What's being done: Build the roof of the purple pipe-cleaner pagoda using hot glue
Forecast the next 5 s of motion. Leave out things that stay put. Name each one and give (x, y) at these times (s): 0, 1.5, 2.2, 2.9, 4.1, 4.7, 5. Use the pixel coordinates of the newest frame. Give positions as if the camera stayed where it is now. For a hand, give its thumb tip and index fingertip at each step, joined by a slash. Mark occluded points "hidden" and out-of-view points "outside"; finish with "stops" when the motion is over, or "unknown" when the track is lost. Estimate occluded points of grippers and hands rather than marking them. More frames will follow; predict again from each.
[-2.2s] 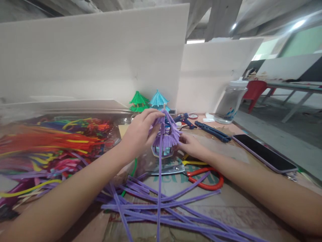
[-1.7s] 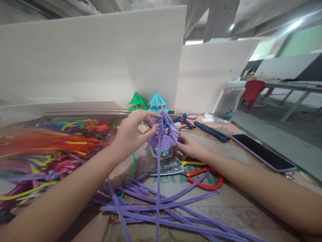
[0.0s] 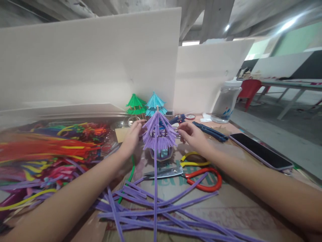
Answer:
left hand: (141, 124)/(146, 123) (154, 155)/(156, 147) (151, 154)/(154, 145) (151, 154)/(154, 148) stops
right hand: (177, 131)/(178, 130) (169, 127)/(168, 132) (178, 122)/(180, 126) (171, 132)/(167, 127) (171, 130)/(174, 132) (183, 117)/(182, 120) (189, 134)/(189, 135)

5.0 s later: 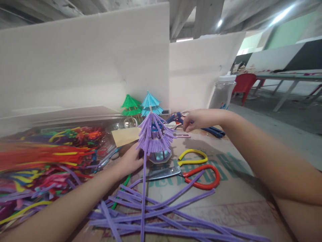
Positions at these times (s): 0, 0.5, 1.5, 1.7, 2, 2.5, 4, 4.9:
right hand: (186, 131)/(186, 132) (201, 104)/(198, 107) (168, 121)/(169, 121) (165, 130)/(161, 126) (164, 127)/(162, 127) (165, 117)/(166, 120) (179, 100)/(180, 105) (176, 120)/(168, 122)

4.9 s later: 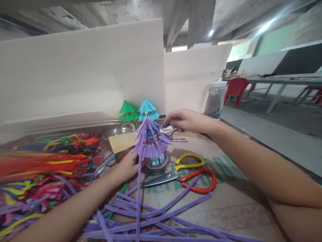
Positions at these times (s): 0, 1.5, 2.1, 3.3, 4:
right hand: (171, 125)/(164, 127) (157, 129)/(158, 132) (159, 127)/(157, 130) (156, 131)/(157, 135) (156, 132)/(153, 133)

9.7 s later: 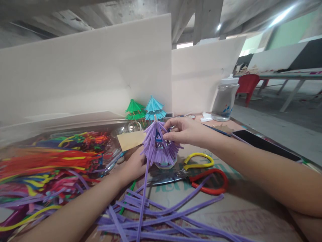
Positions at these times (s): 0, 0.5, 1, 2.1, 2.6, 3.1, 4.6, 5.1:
left hand: (154, 160)/(156, 152) (154, 160)/(157, 151) (155, 160)/(157, 151) (154, 160)/(157, 152) (155, 159)/(157, 151) (157, 160)/(157, 149) (156, 137)/(155, 134) (152, 141)/(154, 143)
right hand: (161, 138)/(164, 135) (163, 141)/(164, 137) (160, 140)/(164, 136) (159, 133)/(164, 136) (174, 112)/(173, 116) (173, 120)/(171, 123) (169, 168)/(176, 170) (169, 168)/(175, 170)

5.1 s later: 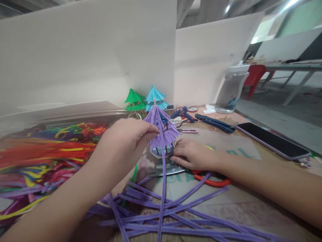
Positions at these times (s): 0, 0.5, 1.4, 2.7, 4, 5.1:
left hand: (154, 132)/(156, 134) (153, 144)/(151, 145) (140, 143)/(139, 149) (145, 150)/(141, 155) (154, 141)/(154, 136) (154, 147)/(155, 145)

